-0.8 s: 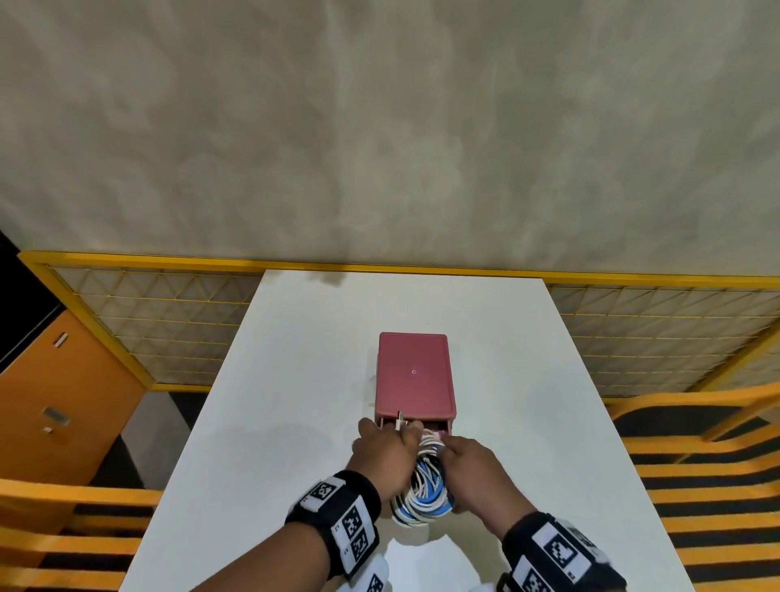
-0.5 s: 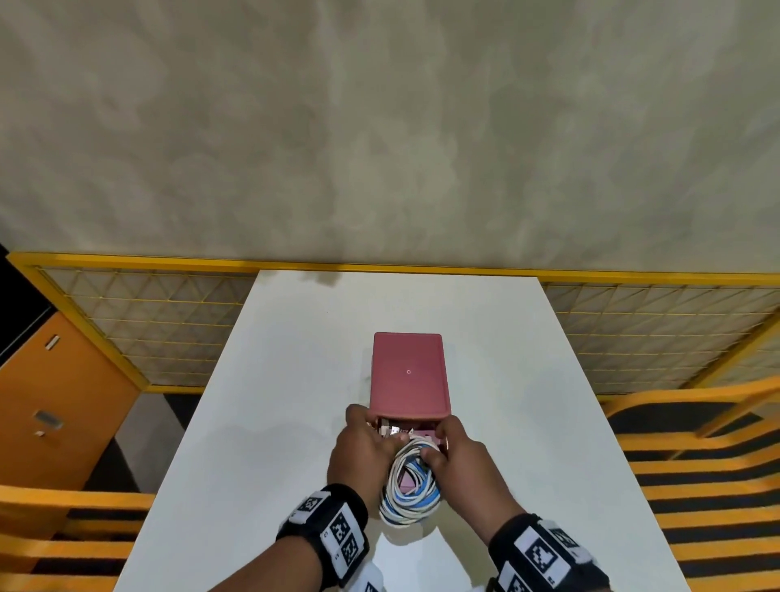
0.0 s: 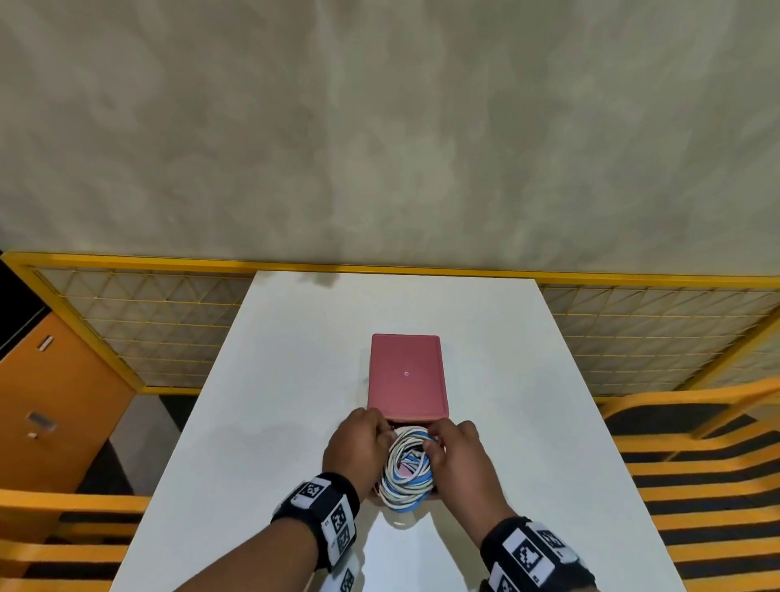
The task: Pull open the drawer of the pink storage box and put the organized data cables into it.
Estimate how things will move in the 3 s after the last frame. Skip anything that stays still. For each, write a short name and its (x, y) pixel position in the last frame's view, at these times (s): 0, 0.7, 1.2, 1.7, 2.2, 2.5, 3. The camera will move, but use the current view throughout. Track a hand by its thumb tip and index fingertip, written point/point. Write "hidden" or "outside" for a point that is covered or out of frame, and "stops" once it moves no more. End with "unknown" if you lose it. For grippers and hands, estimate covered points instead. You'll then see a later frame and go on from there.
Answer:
coiled bundle of white and blue data cables: (407, 469) (410, 454) (414, 447) (408, 450) stops
left hand: (389, 433)/(387, 439) (412, 500)/(399, 456) (409, 486)/(406, 467) (396, 498)/(393, 484) (383, 491)/(399, 473) (390, 495)/(403, 459) (403, 488)/(387, 401)
right hand: (428, 441)/(425, 440) (402, 472)/(417, 448) (414, 481)/(420, 457) (425, 508)/(425, 470) (438, 528)/(425, 476) (434, 521)/(425, 463) (422, 491)/(431, 410)

